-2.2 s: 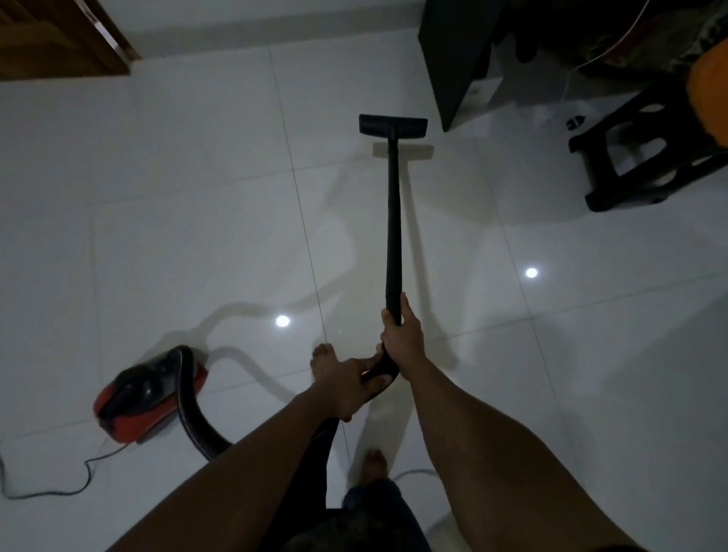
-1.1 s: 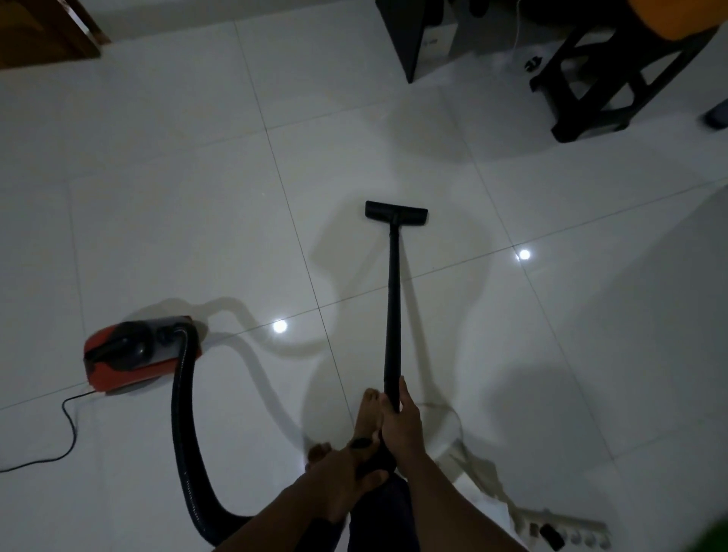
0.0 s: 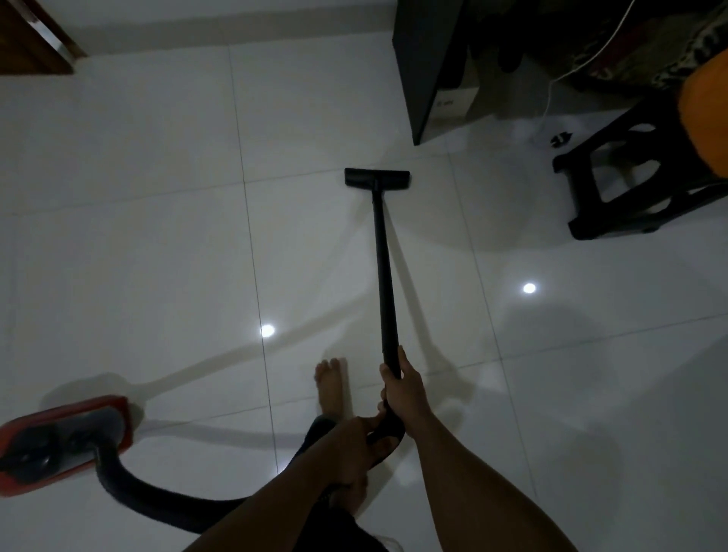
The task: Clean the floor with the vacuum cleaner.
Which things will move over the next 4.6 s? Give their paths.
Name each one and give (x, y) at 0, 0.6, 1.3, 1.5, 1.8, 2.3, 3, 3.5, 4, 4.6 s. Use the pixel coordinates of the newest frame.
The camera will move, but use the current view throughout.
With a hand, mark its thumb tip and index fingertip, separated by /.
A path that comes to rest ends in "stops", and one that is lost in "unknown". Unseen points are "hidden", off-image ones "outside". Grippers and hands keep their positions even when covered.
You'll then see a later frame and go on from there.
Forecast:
red and black canister vacuum cleaner: (59, 444) (71, 304) (146, 154) (120, 394) stops
black vacuum hose with wand and floor nozzle: (386, 290) (353, 154) (348, 53) (347, 39) (344, 33) (343, 66) (373, 239) (385, 395) (361, 472) (407, 367)
left hand: (394, 440)/(391, 429) (361, 248)/(364, 244) (358, 122)/(356, 133) (365, 91)/(357, 122) (354, 97)/(351, 106) (353, 169)/(356, 167) (370, 401)/(368, 379) outside outside (402, 545)/(397, 511)
right hand: (379, 368)/(396, 346) (351, 230)/(367, 218) (350, 121)/(365, 117) (351, 106)/(364, 104) (348, 102)/(360, 98) (346, 151)/(363, 143) (362, 328)/(383, 307) (364, 481)/(387, 451) (336, 544)/(361, 514) (391, 441)/(411, 415)

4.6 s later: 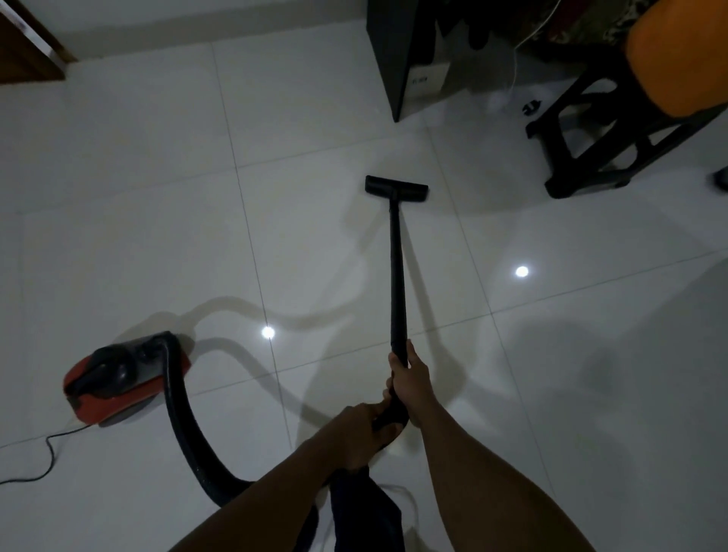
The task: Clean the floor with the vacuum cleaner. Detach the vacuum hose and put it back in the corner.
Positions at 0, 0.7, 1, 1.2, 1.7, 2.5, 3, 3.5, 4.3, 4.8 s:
red and black canister vacuum cleaner: (123, 378) (122, 282) (119, 222) (134, 178) (172, 94) (152, 349) stops
black vacuum hose with wand and floor nozzle: (397, 287) (361, 161) (349, 103) (347, 68) (345, 8) outside outside outside outside outside
left hand: (402, 420)/(396, 402) (374, 240)/(363, 241) (355, 172)/(354, 183) (352, 128)/(357, 139) (352, 48)/(349, 61) (355, 33)/(350, 38) outside/(326, 19) outside outside outside
right hand: (389, 358)/(405, 339) (359, 228)/(374, 218) (350, 173)/(362, 162) (346, 133)/(360, 133) (349, 79)/(360, 75) (349, 40)/(359, 37) (324, 14)/(327, 12) outside outside outside

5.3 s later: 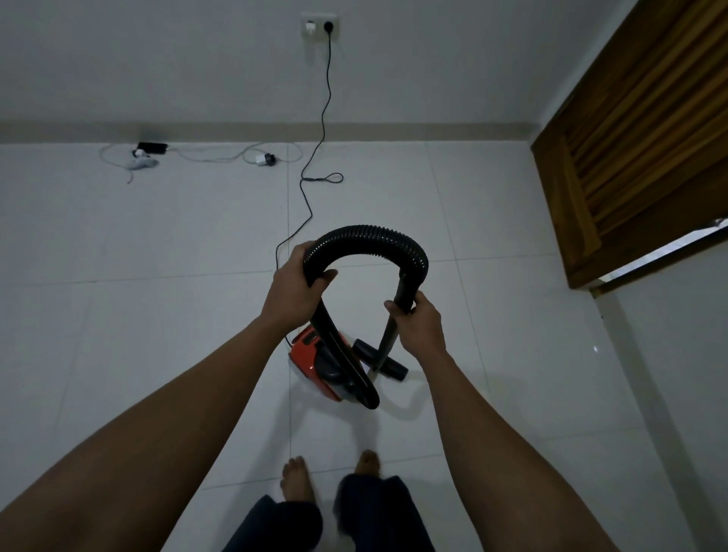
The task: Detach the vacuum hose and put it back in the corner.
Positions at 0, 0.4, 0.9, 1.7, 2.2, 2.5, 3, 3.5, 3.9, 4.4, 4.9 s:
red and black canister vacuum cleaner: (328, 364) (328, 364) (328, 364) (328, 364) (328, 364) (328, 364) (333, 358) (342, 366) (359, 340) (400, 260) (454, 163)
black vacuum hose with wand and floor nozzle: (409, 279) (413, 262) (379, 299) (387, 312) (388, 312) (390, 309) (393, 313) (427, 296) (510, 220) (583, 65) outside
left hand: (332, 270)/(320, 244) (348, 306)/(334, 295) (360, 302)/(352, 287) (328, 335)/(317, 338) (328, 332)/(313, 328) (344, 347)/(343, 329) (348, 365)/(342, 343) (366, 362)/(360, 346) (403, 328)/(397, 310) (454, 214)/(438, 211) (506, 102)/(489, 107)
right hand: (388, 300)/(398, 297) (376, 321)/(385, 318) (361, 324)/(370, 318) (364, 331)/(377, 322) (366, 328)/(379, 320) (367, 327)/(381, 319) (373, 325)/(387, 318) (403, 307)/(419, 297) (473, 232)/(496, 218) (540, 82)/(561, 71) outside

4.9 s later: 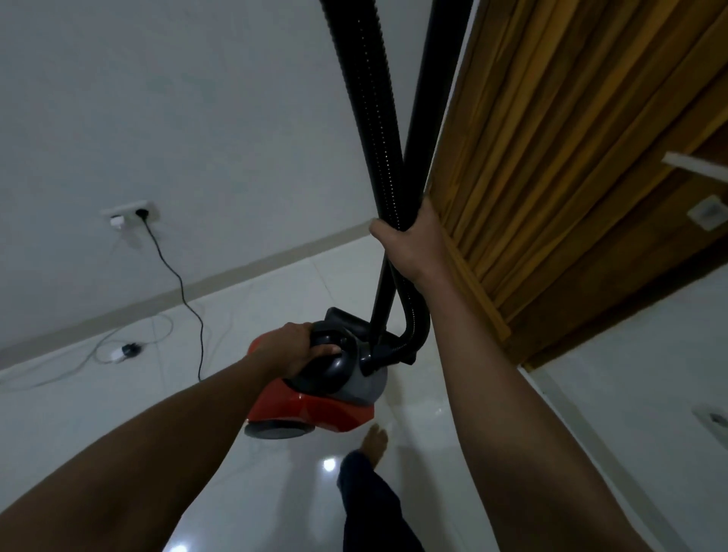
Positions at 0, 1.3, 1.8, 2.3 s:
black vacuum hose with wand and floor nozzle: (407, 205) (430, 120) (417, 165) (417, 170)
right hand: (374, 224)/(391, 205) (418, 130)/(425, 127) (410, 175)/(414, 168) (405, 178)/(415, 174)

